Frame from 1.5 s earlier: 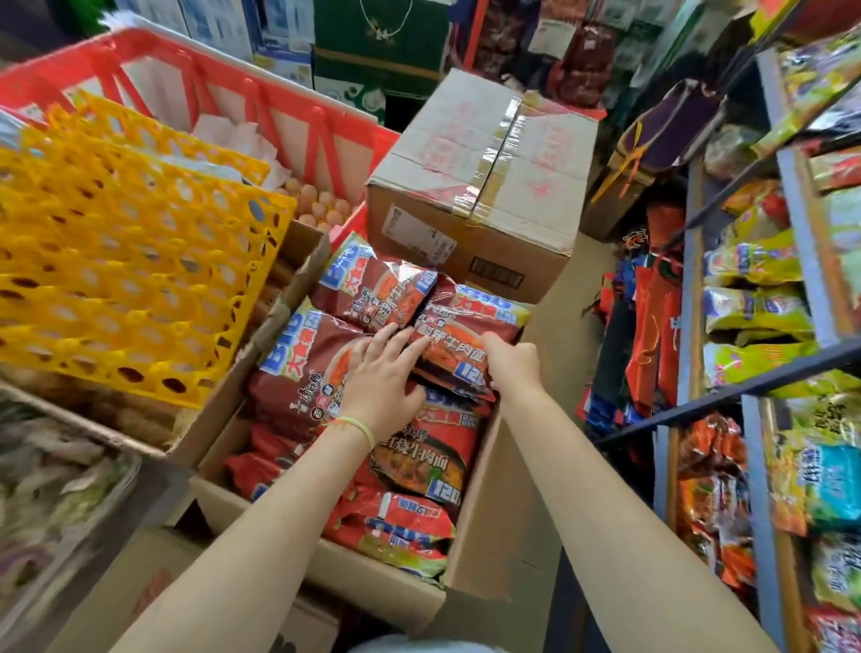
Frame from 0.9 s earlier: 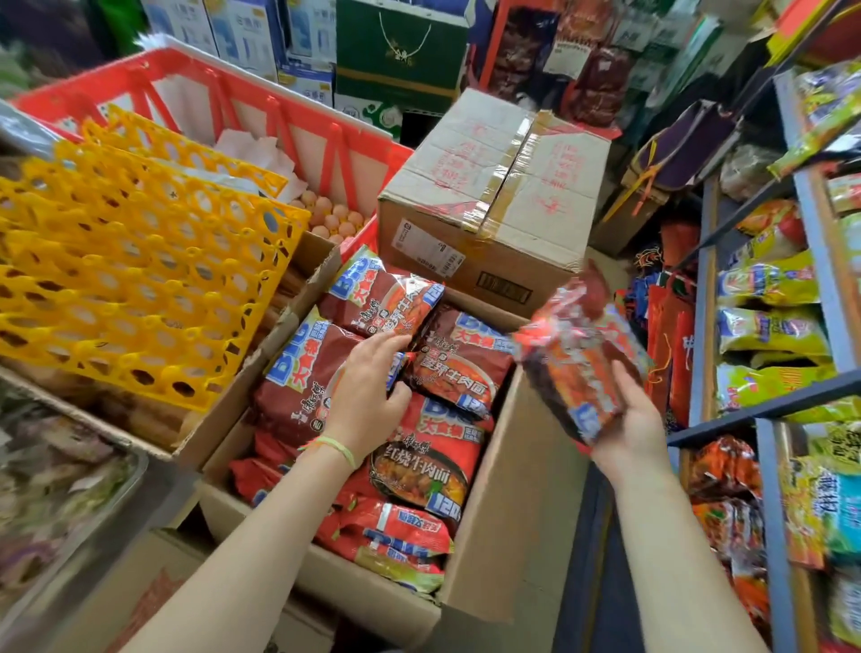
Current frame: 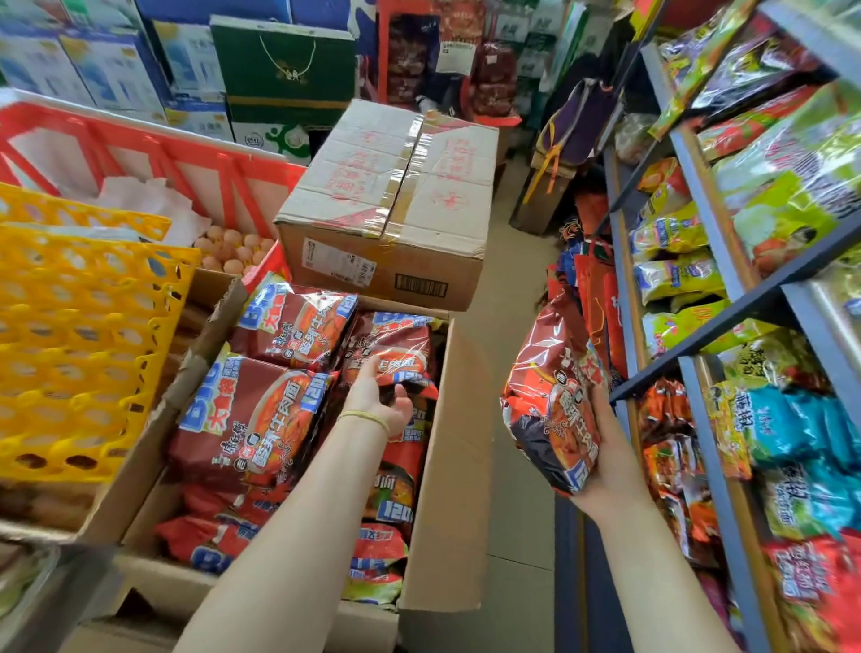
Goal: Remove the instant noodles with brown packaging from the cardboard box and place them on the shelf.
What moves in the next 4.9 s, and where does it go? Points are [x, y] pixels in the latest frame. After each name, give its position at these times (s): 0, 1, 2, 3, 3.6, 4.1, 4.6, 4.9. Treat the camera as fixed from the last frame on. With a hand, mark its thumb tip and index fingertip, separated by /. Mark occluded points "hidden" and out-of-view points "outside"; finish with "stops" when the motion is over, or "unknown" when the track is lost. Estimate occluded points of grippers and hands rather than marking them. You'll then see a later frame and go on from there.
brown instant noodle packet: [554, 397] [699, 406] hidden hidden hidden hidden hidden hidden
brown instant noodle packet: [394, 353] [655, 354] hidden hidden hidden hidden hidden hidden
left hand: [384, 349]/[389, 370] [609, 411]/[629, 387] unknown
right hand: [591, 384]/[542, 391] [741, 421]/[640, 387] unknown

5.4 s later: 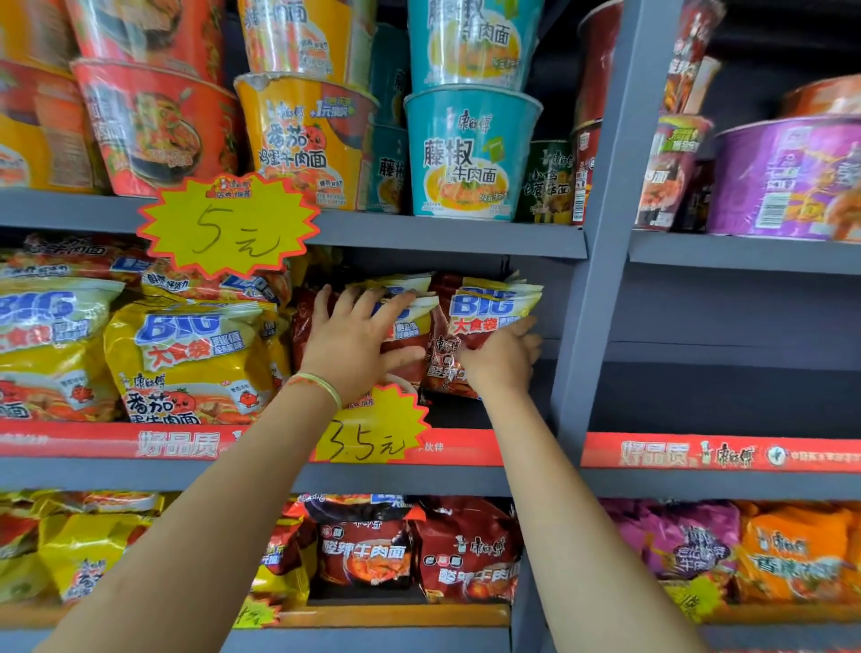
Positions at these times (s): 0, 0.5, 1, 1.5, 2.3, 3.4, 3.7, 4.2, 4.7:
brown instant noodle packet: [480, 337] [502, 347] stops
left hand: [423, 349]/[403, 296] [337, 343]/[348, 339] outside unknown
right hand: [455, 347]/[537, 318] [407, 358]/[389, 362] outside unknown

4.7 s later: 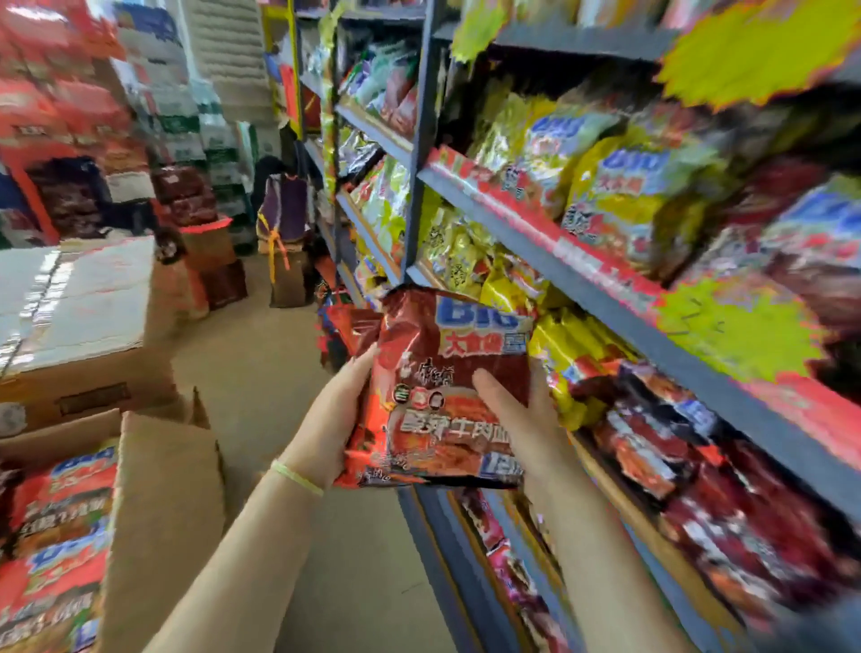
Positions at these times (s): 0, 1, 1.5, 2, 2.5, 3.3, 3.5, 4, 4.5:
brown instant noodle packet: [451, 390] [627, 405] [856, 268] outside outside outside outside outside outside
brown instant noodle packet: [363, 377] [642, 342] outside hidden hidden hidden hidden hidden hidden
left hand: [393, 348]/[417, 353] [623, 439]/[691, 315] [782, 293]/[785, 150] [845, 325]/[830, 287] [842, 321]/[838, 279] [801, 275]/[815, 232] [796, 274]/[831, 206] [793, 277]/[846, 206] [799, 272]/[845, 203]
right hand: [464, 376]/[487, 348] [602, 445]/[702, 300] outside outside outside outside [856, 349]/outside outside outside

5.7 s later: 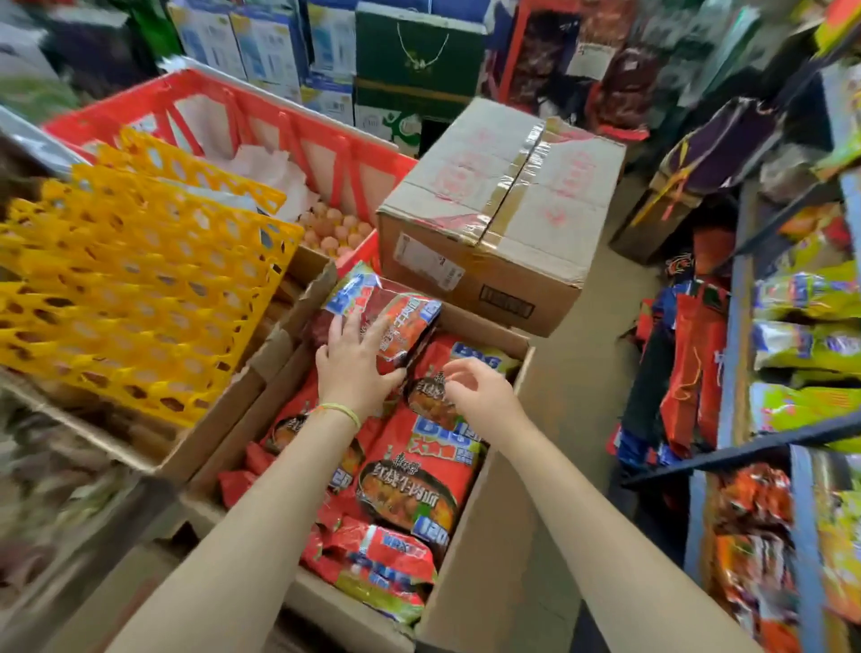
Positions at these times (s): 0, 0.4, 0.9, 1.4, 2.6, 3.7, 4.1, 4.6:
brown instant noodle packet: [383, 318] [374, 309] [433, 306] [700, 500] hidden hidden hidden hidden
left hand: [401, 370]/[381, 318] [391, 372]/[394, 343] [377, 318]/[390, 335] [691, 391]/[670, 405] unknown
right hand: [449, 382]/[442, 373] [397, 326]/[399, 342] [462, 334]/[451, 328] [790, 420]/[745, 442] unknown

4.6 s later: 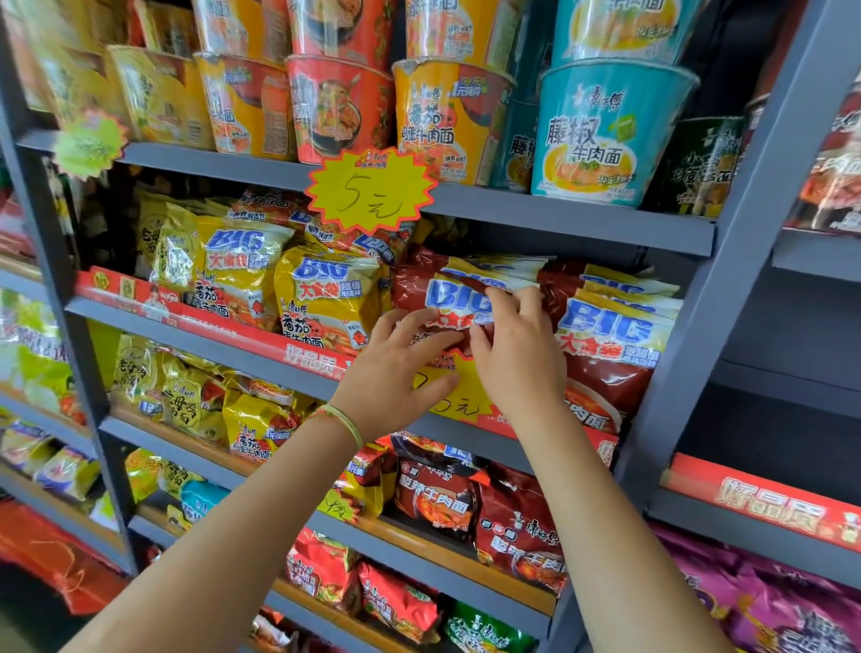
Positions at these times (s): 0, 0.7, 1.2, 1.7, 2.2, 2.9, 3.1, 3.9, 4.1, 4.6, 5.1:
brown instant noodle packet: [457, 312] hidden hidden hidden hidden [496, 315] stops
brown instant noodle packet: hidden hidden hidden hidden outside [370, 383] [490, 346] [590, 343] [610, 338] [593, 339] [578, 349]
left hand: [458, 373]/[459, 335] outside unknown
right hand: [480, 319]/[494, 284] outside unknown

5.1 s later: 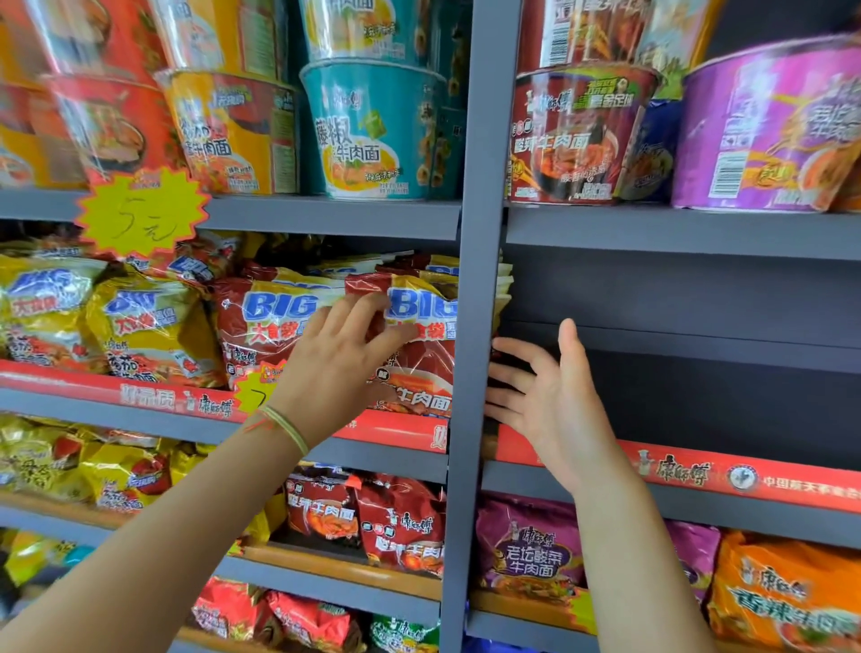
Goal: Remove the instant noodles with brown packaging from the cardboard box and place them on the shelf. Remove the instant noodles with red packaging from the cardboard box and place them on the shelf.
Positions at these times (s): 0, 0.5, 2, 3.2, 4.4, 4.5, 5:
left hand: [383, 403]/[400, 332] [447, 388]/[442, 310] unknown
right hand: [556, 322]/[489, 342] [533, 295]/[476, 313] unknown

